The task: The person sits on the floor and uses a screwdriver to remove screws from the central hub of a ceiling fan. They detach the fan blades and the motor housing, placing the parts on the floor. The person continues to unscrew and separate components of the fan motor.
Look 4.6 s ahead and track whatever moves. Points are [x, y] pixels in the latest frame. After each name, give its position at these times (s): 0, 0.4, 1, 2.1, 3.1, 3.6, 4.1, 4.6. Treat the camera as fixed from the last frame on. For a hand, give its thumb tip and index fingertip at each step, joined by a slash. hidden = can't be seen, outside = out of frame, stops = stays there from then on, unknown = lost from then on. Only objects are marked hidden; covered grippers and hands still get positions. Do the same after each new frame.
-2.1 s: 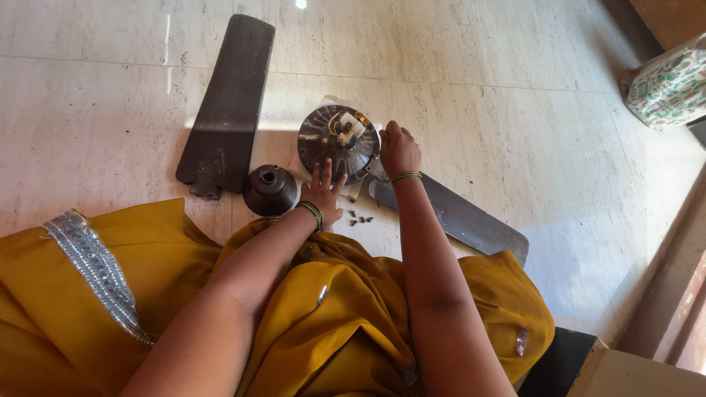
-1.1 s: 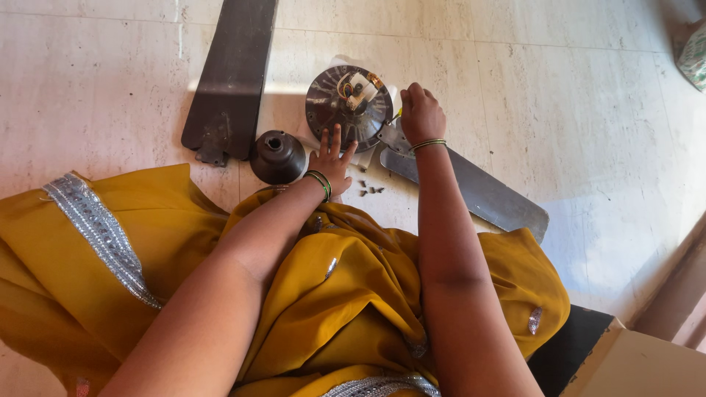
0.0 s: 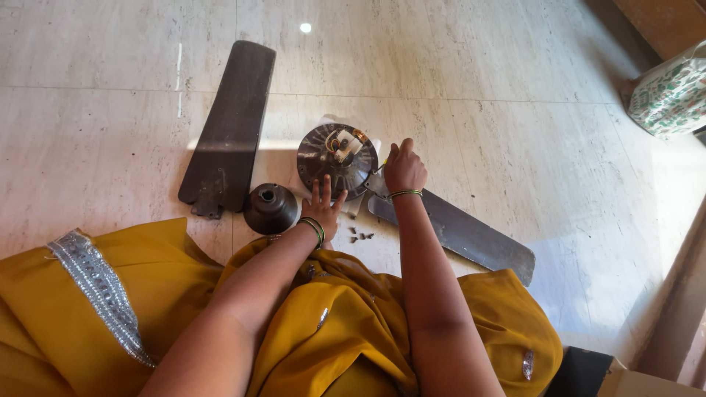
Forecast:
right hand: [394, 146]/[404, 150] [397, 154]/[397, 151] [384, 150]/[396, 153] [394, 159]/[390, 154] [393, 155]/[397, 149] [390, 155]/[395, 151] [394, 156]/[397, 146] [393, 153]/[400, 153]

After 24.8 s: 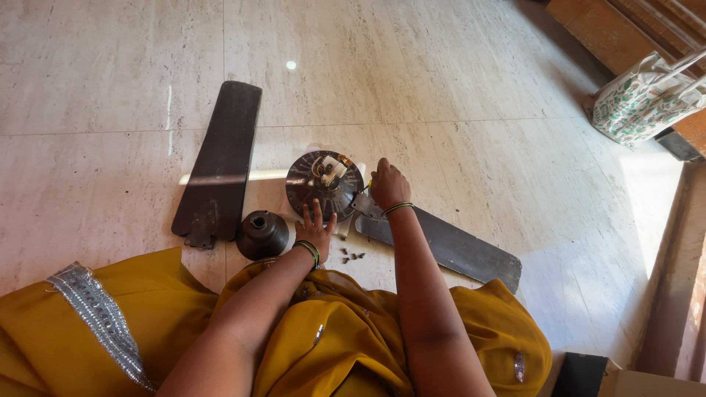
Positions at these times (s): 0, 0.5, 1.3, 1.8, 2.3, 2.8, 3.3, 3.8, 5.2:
yellow-handled screwdriver: [370, 184] [371, 181] [373, 184] [371, 185] [366, 188] [371, 183] [393, 182] hidden hidden
right hand: [373, 173]/[382, 171] [376, 181]/[372, 174] [377, 179]/[378, 175] [376, 181]/[375, 178] [377, 186]/[368, 183] [374, 180]/[377, 171] [408, 169]/[411, 160] [357, 194]/[359, 191] [351, 249]/[354, 245]

